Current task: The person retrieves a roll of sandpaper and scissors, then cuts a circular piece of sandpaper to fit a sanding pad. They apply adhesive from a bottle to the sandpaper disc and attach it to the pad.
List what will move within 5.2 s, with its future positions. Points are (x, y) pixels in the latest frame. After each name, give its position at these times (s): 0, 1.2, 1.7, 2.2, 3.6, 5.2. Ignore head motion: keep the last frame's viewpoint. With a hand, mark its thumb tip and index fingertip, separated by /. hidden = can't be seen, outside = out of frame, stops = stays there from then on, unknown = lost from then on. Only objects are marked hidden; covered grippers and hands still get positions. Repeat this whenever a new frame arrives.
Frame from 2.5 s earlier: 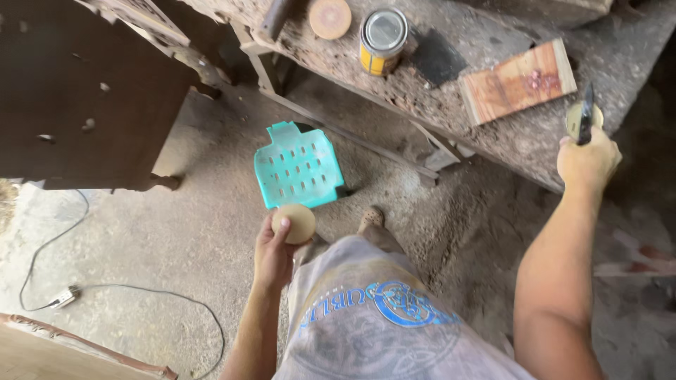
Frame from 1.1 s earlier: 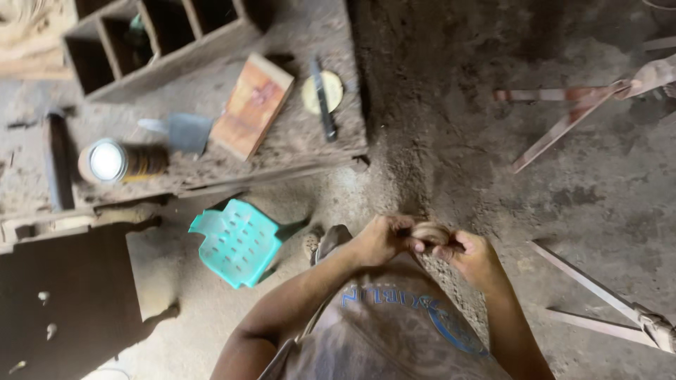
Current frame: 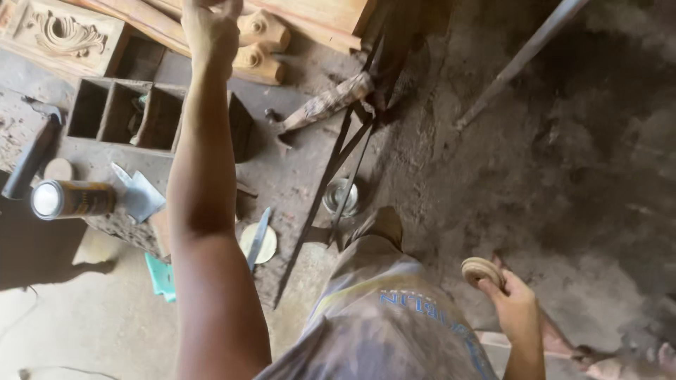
round sanding pad: (482, 273) (516, 267) (518, 330) (334, 332) outside outside
red sandpaper roll: hidden (287, 195) (356, 283) (287, 289) outside outside
red-handled scissors: hidden hidden hidden hidden (45, 30) (180, 265)
glue bottle with orange label: hidden hidden hidden hidden (8, 150) (213, 264)
left hand: outside (275, 170)/(283, 169) (329, 276)/(336, 275) (273, 361)/(290, 320) outside outside
right hand: (481, 280)/(487, 269) (535, 269)/(525, 264) (527, 341)/(520, 337) (348, 345)/(347, 307) (95, 54)/(90, 29) (156, 276)/(148, 270)

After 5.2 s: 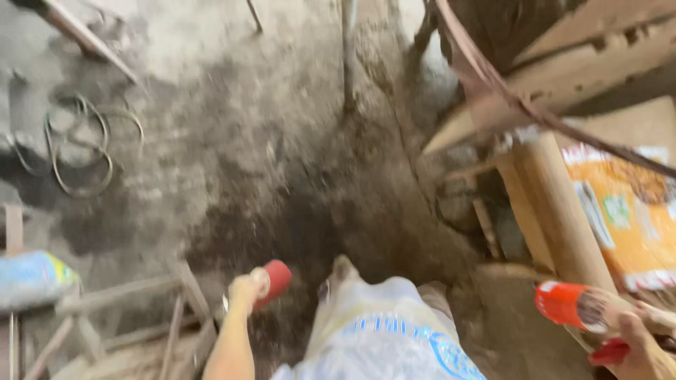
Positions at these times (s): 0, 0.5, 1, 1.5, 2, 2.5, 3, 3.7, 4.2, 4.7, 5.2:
round sanding pad: (259, 283) (241, 289) (234, 292) (249, 238) (235, 241) (286, 217) (306, 150) outside outside outside outside
red sandpaper roll: (271, 281) (258, 279) (242, 275) (257, 202) (253, 211) (314, 206) (344, 150) outside outside outside outside
red-handled scissors: (623, 343) (505, 358) (384, 249) (401, 205) (431, 244) (489, 264) (537, 281) (620, 244) (644, 191) outside outside
glue bottle with orange label: (586, 307) (479, 321) (360, 267) (377, 211) (402, 246) (447, 250) (498, 252) (585, 209) (602, 166) outside outside
left hand: (268, 275)/(257, 278) (253, 287)/(246, 284) (237, 283)/(225, 277) (255, 242)/(244, 245) (238, 240)/(229, 245) (286, 219)/(280, 218) (315, 154)/(315, 147) outside outside outside outside
right hand: (639, 326)/(650, 327) (497, 330)/(505, 312) (368, 260)/(373, 251) (380, 215)/(385, 200) (402, 249)/(412, 231) (446, 259)/(461, 244) (506, 244)/(536, 263) (586, 220)/(604, 239) (612, 176)/(620, 192) outside outside

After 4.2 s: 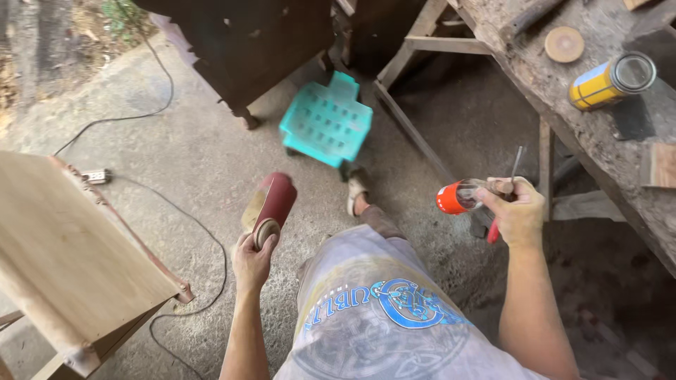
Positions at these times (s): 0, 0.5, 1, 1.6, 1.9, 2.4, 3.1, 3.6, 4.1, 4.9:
round sanding pad: (266, 233) (253, 148) outside outside outside outside outside outside outside outside
red sandpaper roll: (271, 204) (281, 108) outside outside outside outside outside outside outside outside
red-handled scissors: (507, 192) (525, 71) outside outside outside outside outside outside outside outside
glue bottle with orange label: (468, 195) (485, 76) outside outside outside stops
left hand: (275, 239)/(266, 237) (263, 157)/(255, 154) outside outside outside outside outside outside outside outside
right hand: (481, 195)/(493, 189) (501, 85)/(519, 80) outside (561, 4)/outside outside outside outside outside outside outside

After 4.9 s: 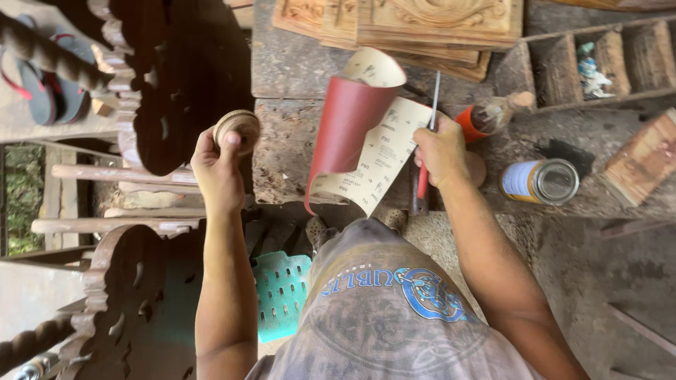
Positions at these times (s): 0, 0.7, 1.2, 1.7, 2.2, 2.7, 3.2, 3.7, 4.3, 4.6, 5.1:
round sanding pad: (237, 132) hidden hidden hidden hidden hidden (284, 136) stops
red sandpaper roll: (359, 137) (360, 139) (254, 153) (221, 144) (280, 150) (284, 151) (261, 185) (319, 219) (316, 223) (338, 253) (389, 271)
red-handled scissors: (429, 142) (436, 147) (395, 143) (383, 162) stops
left hand: (234, 130)/(234, 120) (368, 190)/(299, 117) (193, 165)/(144, 116) (178, 185)/(121, 146) (187, 168)/(185, 151) (186, 172)/(184, 164) (174, 188)/(201, 168) (274, 161)/(308, 170) (284, 179)/(295, 168) (304, 192)/(307, 179) (316, 230)/(329, 210)
right hand: (417, 132)/(412, 119) (417, 131)/(415, 125) (379, 135)/(377, 120) (320, 215)/(337, 137) (382, 140)/(373, 135) (390, 131)/(380, 124) (387, 131)/(374, 124) (403, 160)/(383, 184) (411, 232)/(390, 176) (416, 344)/(448, 207) (444, 334)/(435, 261)

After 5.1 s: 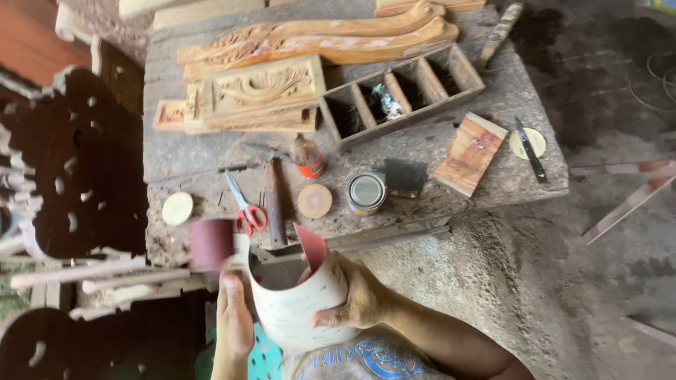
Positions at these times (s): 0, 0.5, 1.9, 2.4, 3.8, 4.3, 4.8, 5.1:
red sandpaper roll: (285, 290) (234, 293) (224, 251) (214, 269) (249, 231) (196, 255) (185, 257) (189, 255)
left hand: (225, 275)/(245, 258) (198, 291)/(224, 275) (216, 290)/(230, 246) (208, 299)/(198, 257) (208, 289)/(211, 280) (172, 327)/(164, 318) (193, 312)/(176, 302) (191, 309)/(181, 296)
right hand: (315, 326)/(307, 270) (258, 319)/(249, 267) (256, 283)/(262, 208) (263, 293)/(250, 251) (279, 200)/(276, 182) (283, 170)/(277, 153) (340, 193)/(338, 170) (299, 210)/(291, 193)

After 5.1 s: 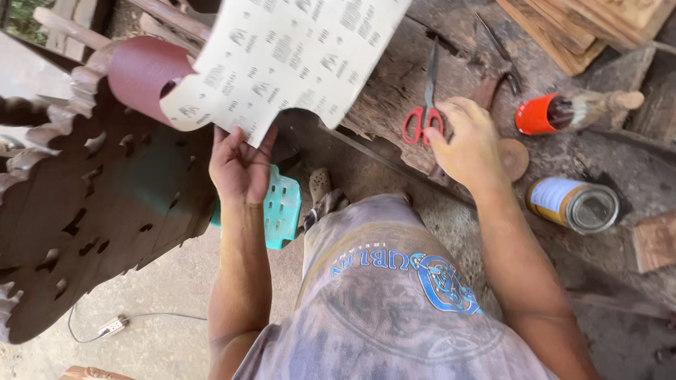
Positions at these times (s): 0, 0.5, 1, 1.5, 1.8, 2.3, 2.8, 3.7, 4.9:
round sanding pad: hidden hidden (409, 117) (331, 156) (323, 162) (323, 159) (318, 157) (316, 162) (321, 163)
red sandpaper roll: (269, 63) (292, 74) (376, 64) (407, 85) (412, 94) (401, 91) (401, 91) (398, 87) (392, 95)
left hand: (235, 132)/(225, 104) (234, 164)/(232, 143) (310, 145)/(313, 125) (334, 161)/(345, 143) (331, 164)/(343, 147) (325, 167)/(337, 145) (319, 166)/(334, 135) (329, 170)/(337, 150) (328, 153)/(331, 139)
right hand: (429, 132)/(440, 105) (366, 30)/(379, 18) (455, 109)/(462, 93) (360, 142)/(368, 111) (347, 150)/(356, 114) (349, 157)/(363, 124) (345, 156)/(356, 118) (346, 158)/(350, 123) (332, 166)/(332, 124)

